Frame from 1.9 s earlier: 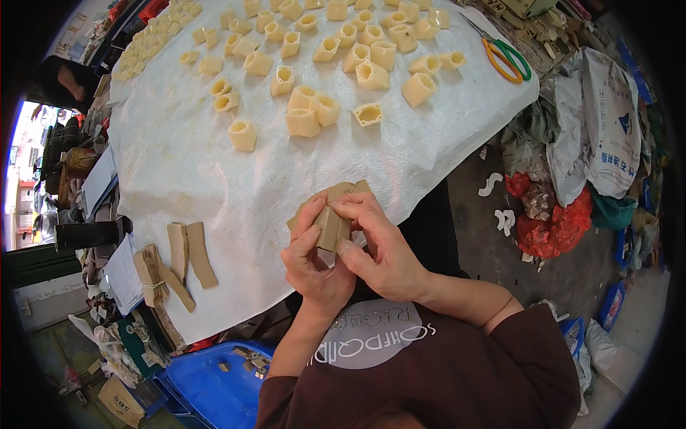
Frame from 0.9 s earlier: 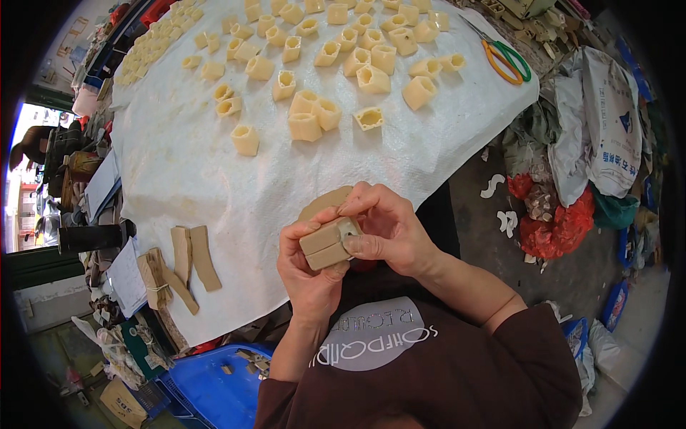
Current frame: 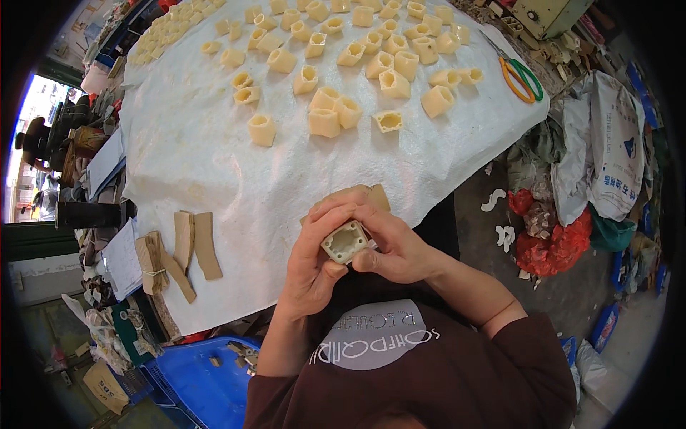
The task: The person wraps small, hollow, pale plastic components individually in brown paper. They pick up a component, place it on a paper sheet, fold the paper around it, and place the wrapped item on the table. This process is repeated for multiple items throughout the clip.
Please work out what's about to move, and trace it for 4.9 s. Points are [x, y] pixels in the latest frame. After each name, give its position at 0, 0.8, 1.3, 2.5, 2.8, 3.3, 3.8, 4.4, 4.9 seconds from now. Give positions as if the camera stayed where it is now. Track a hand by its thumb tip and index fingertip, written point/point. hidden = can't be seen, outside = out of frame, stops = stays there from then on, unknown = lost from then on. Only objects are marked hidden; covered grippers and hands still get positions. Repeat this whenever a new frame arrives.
brown paper-wrapped plastic component: [345, 241] [337, 243] [334, 243] [343, 244] [360, 240] [352, 193] [343, 216] [335, 232] [333, 229]
left hand: [346, 272]/[345, 207] [337, 257]/[352, 228] [296, 229]/[331, 198] [316, 232]/[343, 204] [340, 234]/[354, 198] [346, 224]/[317, 175] [341, 228]/[339, 196] [314, 236]/[334, 199] [315, 231]/[330, 201]
right hand: [349, 259]/[327, 226] [349, 250]/[335, 235] [345, 263]/[327, 229] [362, 234]/[342, 221] [367, 234]/[350, 221] [369, 213]/[365, 172] [355, 220]/[347, 196] [354, 223]/[341, 217] [351, 227]/[338, 214]

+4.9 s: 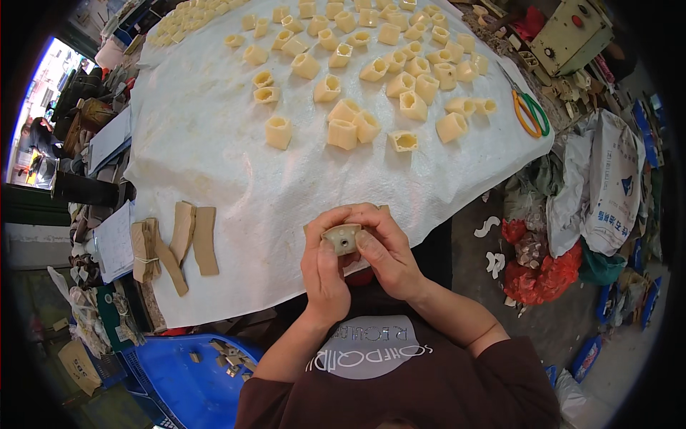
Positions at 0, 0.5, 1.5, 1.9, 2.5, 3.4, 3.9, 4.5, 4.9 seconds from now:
brown paper-wrapped plastic component: [342, 239] [343, 233] [369, 267] [369, 274] [367, 256] [345, 241] [233, 292] hidden hidden
curved brown paper sheet: [335, 220] [335, 220] [335, 220] [335, 220] [335, 220] [335, 220] [323, 232] stops
left hand: [326, 240]/[340, 212] [326, 236]/[341, 208] [348, 269]/[373, 240] [354, 267]/[367, 237] [358, 257]/[368, 228] [313, 228]/[346, 216] [209, 296]/[224, 278] [234, 365]/[230, 365] [201, 314]/[188, 302]
right hand: [360, 239]/[348, 225] [355, 242]/[349, 221] [367, 234]/[365, 249] [365, 249]/[365, 256] [378, 243]/[353, 237] [361, 240]/[333, 221] [335, 250]/[331, 230] [346, 252]/[338, 238] [347, 242]/[340, 237]

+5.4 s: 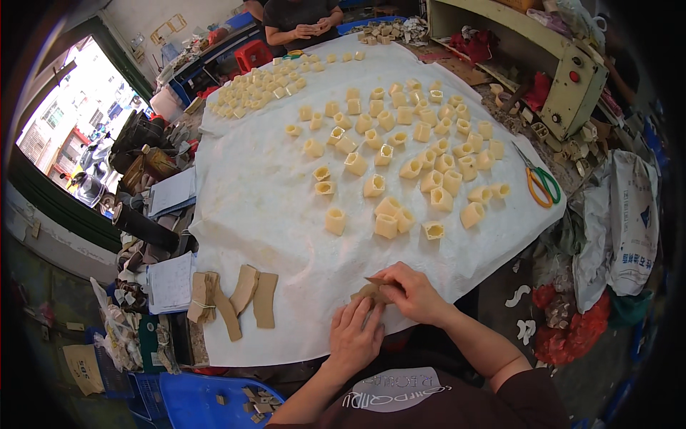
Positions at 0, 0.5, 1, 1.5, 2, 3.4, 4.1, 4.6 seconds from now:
pale hollow plastic component: [336, 221] [336, 221] [326, 216] [295, 217] [244, 217] [380, 324] [382, 331] [384, 331]
curved brown paper sheet: [381, 283] [448, 256] [433, 266] [438, 261] [444, 261] [402, 329] [405, 330] [407, 321]
left hand: [379, 326]/[380, 305] [364, 305]/[365, 282] [344, 225]/[340, 205] [299, 217]/[288, 203] [248, 211]/[230, 201] [386, 339]/[383, 310] [389, 344]/[386, 315] [389, 344]/[386, 313]
right hand: [390, 286]/[387, 279] [452, 248]/[454, 238] [437, 250]/[431, 250] [445, 246]/[440, 245] [455, 246]/[450, 247] [402, 328]/[405, 320] [402, 330]/[406, 323] [402, 324]/[407, 314]

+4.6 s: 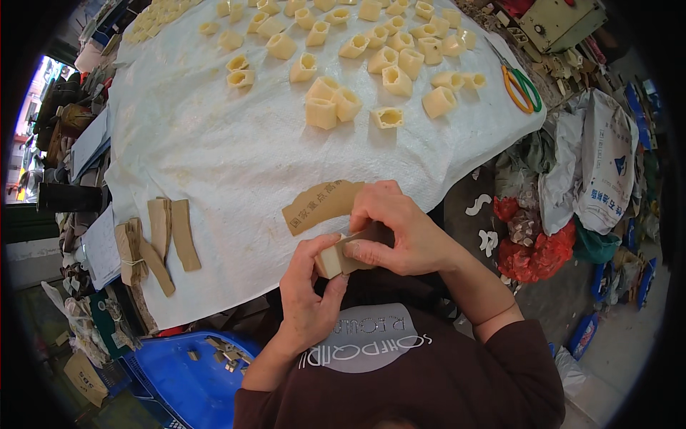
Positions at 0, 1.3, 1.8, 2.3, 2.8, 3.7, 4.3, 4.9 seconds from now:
pale hollow plastic component: [332, 260] [310, 238] [327, 248] [335, 264] [338, 251] [323, 240] [335, 254] [331, 242]
curved brown paper sheet: [362, 247] [340, 228] [383, 227] [377, 227] [379, 230] [351, 236] [362, 232] [356, 242]
left hand: [342, 275]/[332, 234] [327, 249]/[299, 209] [339, 266]/[323, 228] [348, 288]/[336, 249] [367, 273]/[327, 217] [351, 253]/[318, 220] [358, 271]/[335, 235] [356, 254]/[323, 219]
right hand: [355, 248]/[361, 234] [355, 279]/[353, 239] [366, 263]/[357, 215] [364, 243]/[366, 239] [359, 251]/[360, 235] [354, 240]/[362, 228] [355, 243]/[360, 237] [358, 248]/[363, 234]

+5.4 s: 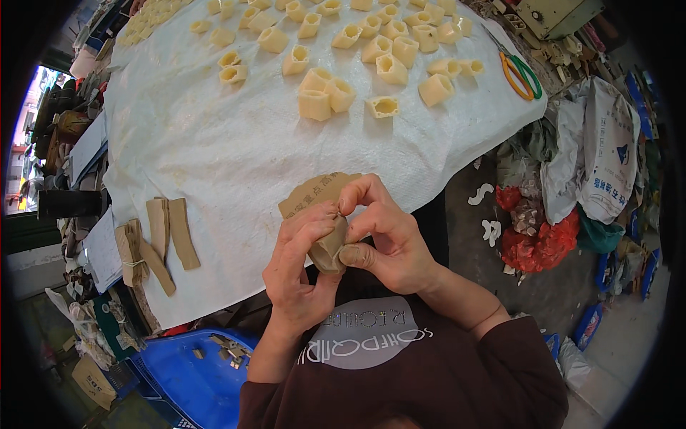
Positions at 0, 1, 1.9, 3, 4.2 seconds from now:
pale hollow plastic component: [329, 247] [340, 245] [345, 233] [340, 227] [343, 228]
curved brown paper sheet: [329, 247] [340, 247] [344, 236] [340, 224] [343, 228]
left hand: [351, 251]/[330, 223] [360, 252]/[329, 234] [367, 239]/[329, 230] [363, 227]/[330, 222] [368, 235]/[330, 220]
right hand: [339, 264]/[355, 247] [355, 236]/[365, 240] [369, 216]/[346, 191] [345, 247]/[338, 196] [357, 237]/[350, 199]

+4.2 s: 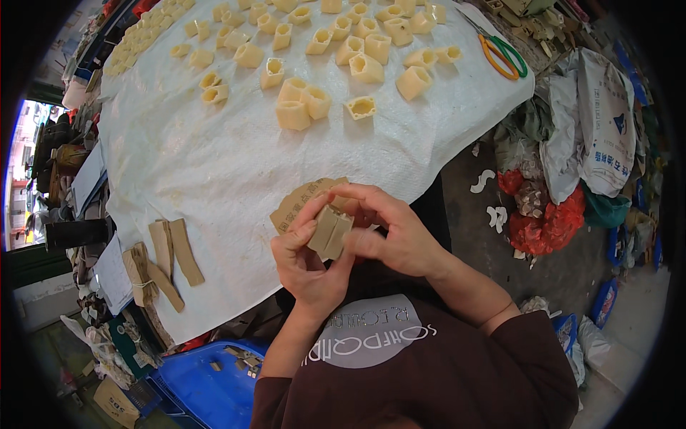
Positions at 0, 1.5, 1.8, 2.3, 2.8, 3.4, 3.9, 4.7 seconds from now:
pale hollow plastic component: [330, 233] [326, 231] [333, 246] [339, 241] [330, 241] stops
curved brown paper sheet: [330, 233] [312, 231] [338, 252] [339, 241] [330, 241] stops
left hand: [357, 237]/[314, 227] [315, 259]/[307, 204] [316, 271]/[316, 187] [342, 272]/[333, 200] [328, 252]/[339, 215] [296, 237]/[331, 214] [283, 232]/[324, 193] [296, 231]/[332, 193]
right hand: [344, 240]/[335, 204] [357, 230]/[322, 202] [343, 253]/[316, 220] [337, 250]/[317, 229] [349, 247]/[318, 229] [343, 264]/[324, 230] [340, 259]/[325, 226] [337, 260]/[321, 245]

